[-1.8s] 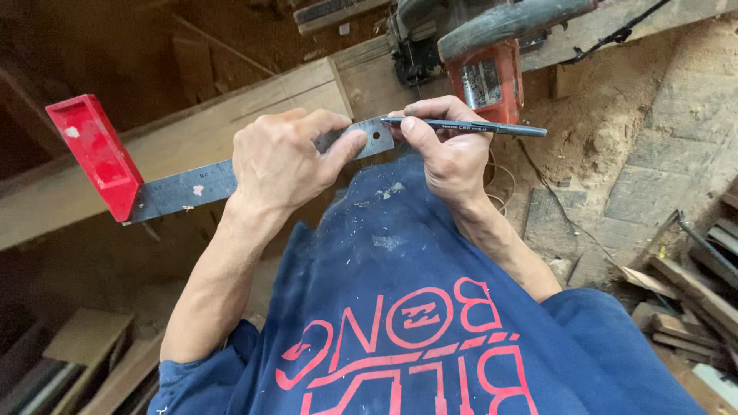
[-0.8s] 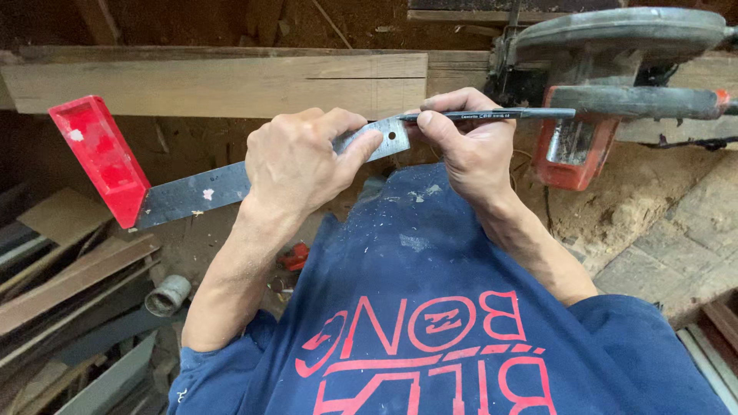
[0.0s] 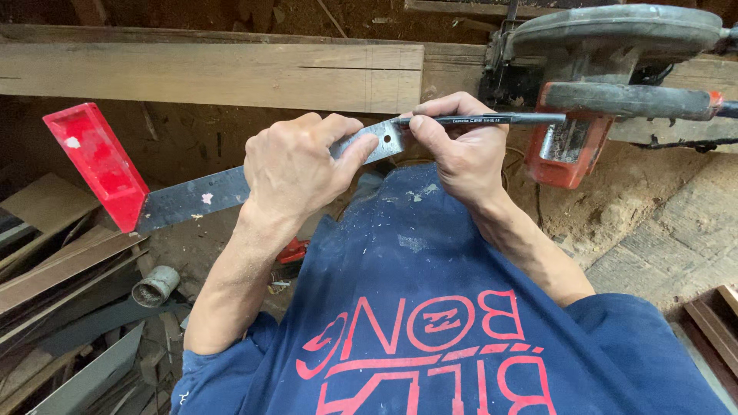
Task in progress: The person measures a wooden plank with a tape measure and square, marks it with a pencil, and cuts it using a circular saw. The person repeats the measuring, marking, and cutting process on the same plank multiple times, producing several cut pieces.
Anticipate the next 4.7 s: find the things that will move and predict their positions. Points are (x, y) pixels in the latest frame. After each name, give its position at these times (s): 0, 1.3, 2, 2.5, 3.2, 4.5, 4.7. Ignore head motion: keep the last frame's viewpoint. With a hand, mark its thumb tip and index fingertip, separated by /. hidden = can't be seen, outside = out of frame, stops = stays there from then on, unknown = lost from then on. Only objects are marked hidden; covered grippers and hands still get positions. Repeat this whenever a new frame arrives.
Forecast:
steel try square with red handle: (211, 193) (215, 171) (334, 132) (416, 54) outside outside outside
black marking pen: (480, 119) (482, 107) (449, 65) (447, 98) stops
left hand: (373, 140)/(352, 130) (348, 129)/(334, 118) (248, 70)/(272, 80) (321, 136)/(328, 121) (379, 178)/(386, 174) (398, 169)/(404, 166) (400, 165)/(405, 161)
right hand: (416, 119)/(419, 113) (439, 99)/(432, 110) (449, 94)/(474, 75) (378, 174)/(368, 132) (316, 14)/(322, 13) outside outside

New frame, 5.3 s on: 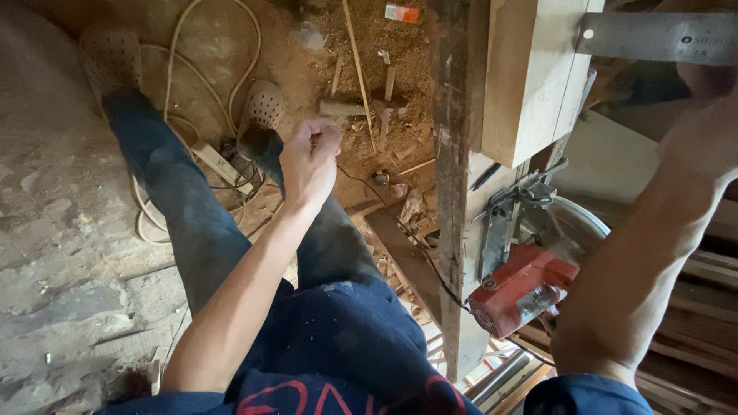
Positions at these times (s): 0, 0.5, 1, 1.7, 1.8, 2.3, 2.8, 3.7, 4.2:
steel try square with red handle: (692, 39) (689, 42) (687, 41) (290, 57) (317, 19) (410, 19) hidden hidden hidden
left hand: (333, 127)/(332, 128) (333, 129)/(332, 128) (328, 136)/(327, 135) (157, 152)/(154, 147) (146, 151)/(144, 147) (350, 53)/outside (559, 47)/outside (443, 87)/(396, 27) (443, 134)/(412, 57)
right hand: outside/(692, 64) outside/(694, 69) outside/(712, 72) (274, 89)/(276, 104) (293, 64)/(294, 66) (363, 140)/(372, 125) (569, 278)/(583, 275) (368, 95)/(367, 102) (591, 335)/(625, 338)

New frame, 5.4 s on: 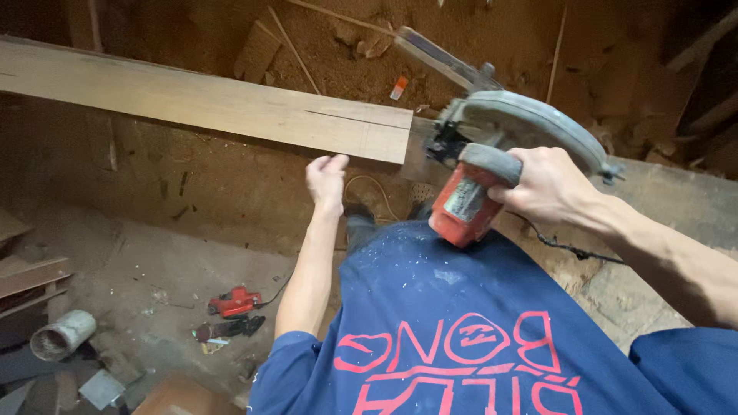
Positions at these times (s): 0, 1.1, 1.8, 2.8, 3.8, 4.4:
red and grey circular saw: (496, 156) (402, 154) (345, 148) (299, 128) (295, 132) (248, 126)
left hand: (346, 154)/(333, 155) (356, 154)/(322, 155) (306, 145)/(280, 144) (270, 131)/(255, 125) (258, 134)/(236, 135) (228, 129)/(227, 131)
right hand: (494, 196)/(500, 176) (392, 189)/(389, 165) (318, 172)/(320, 154) (276, 160)/(277, 148) (256, 157)/(262, 141) (209, 146)/(219, 137)

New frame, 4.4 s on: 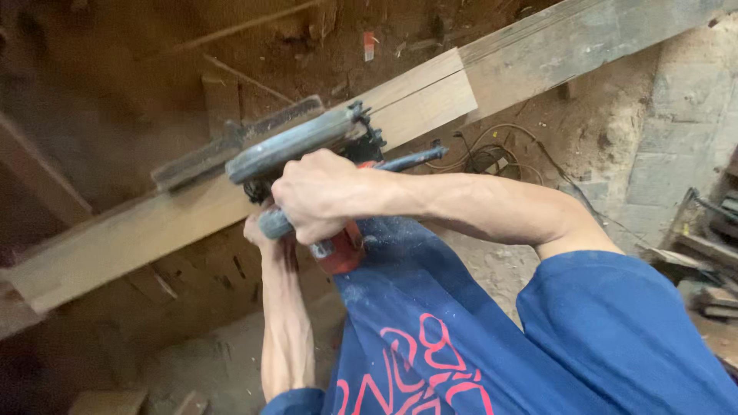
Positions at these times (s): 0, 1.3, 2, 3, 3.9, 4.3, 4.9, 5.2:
red and grey circular saw: (302, 179) (273, 174) (241, 187) (211, 200) (181, 224) (160, 232) (134, 247) (118, 253)
left hand: (276, 196)/(274, 198) (248, 192)/(252, 197) (224, 202)/(232, 205) (204, 214)/(220, 227) (175, 230)/(192, 240) (156, 237)/(174, 247) (130, 249)/(149, 258) (118, 254)/(132, 262)
right hand: (316, 222)/(315, 207) (269, 223)/(263, 212) (232, 240)/(229, 225) (215, 249)/(209, 227) (171, 272)/(167, 253) (146, 282)/(141, 263) (111, 298)/(110, 277) (91, 305)/(87, 283)

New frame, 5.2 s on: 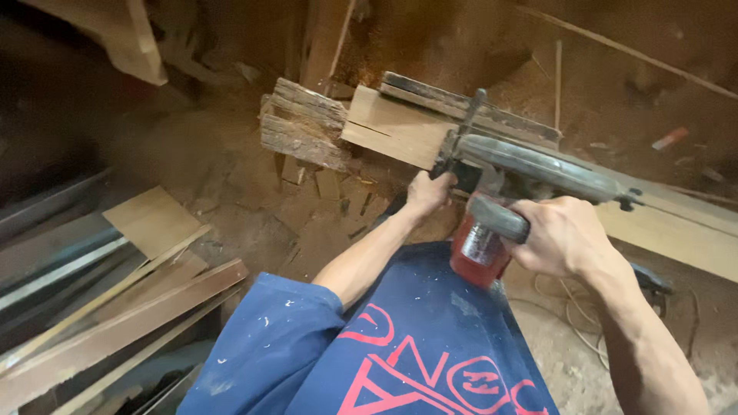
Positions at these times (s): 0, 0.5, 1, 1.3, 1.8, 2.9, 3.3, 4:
red and grey circular saw: (507, 196) (476, 186) (452, 175) (429, 165) (398, 151) (305, 117) (433, 199) outside
left hand: (452, 177)/(446, 188) (428, 168)/(426, 182) (406, 163)/(405, 175) (385, 159)/(388, 165) (354, 139)/(362, 147) (310, 137)/(306, 146) (359, 159)/(361, 143) (736, 391)/(721, 359)
right hand: (511, 241)/(506, 214) (477, 228)/(478, 209) (448, 224)/(451, 203) (422, 216)/(429, 201) (383, 198)/(389, 185) (290, 163)/(286, 143) (440, 290)/(438, 245) outside

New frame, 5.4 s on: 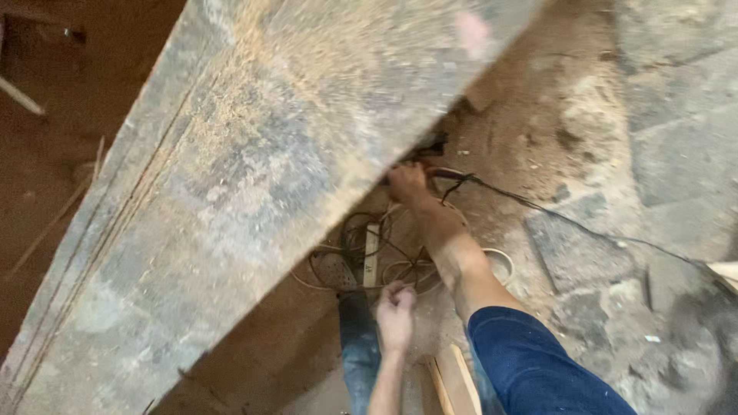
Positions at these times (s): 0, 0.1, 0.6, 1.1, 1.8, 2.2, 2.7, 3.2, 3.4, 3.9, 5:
red and grey circular saw: (424, 161) (422, 157) (410, 138) (410, 138) (410, 138) (410, 138) (410, 138) (410, 138) (410, 138) (410, 138) hidden
pale wooden plank: (88, 406) (88, 406) (88, 406) (88, 406) outside outside outside outside outside outside outside
left hand: (407, 294)/(402, 285) (406, 290)/(404, 282) (369, 343)/(359, 335) outside outside outside outside outside outside (48, 305)/(54, 305) outside
right hand: (394, 189)/(389, 167) (398, 180)/(397, 161) (376, 314)/(370, 295) outside outside outside unknown

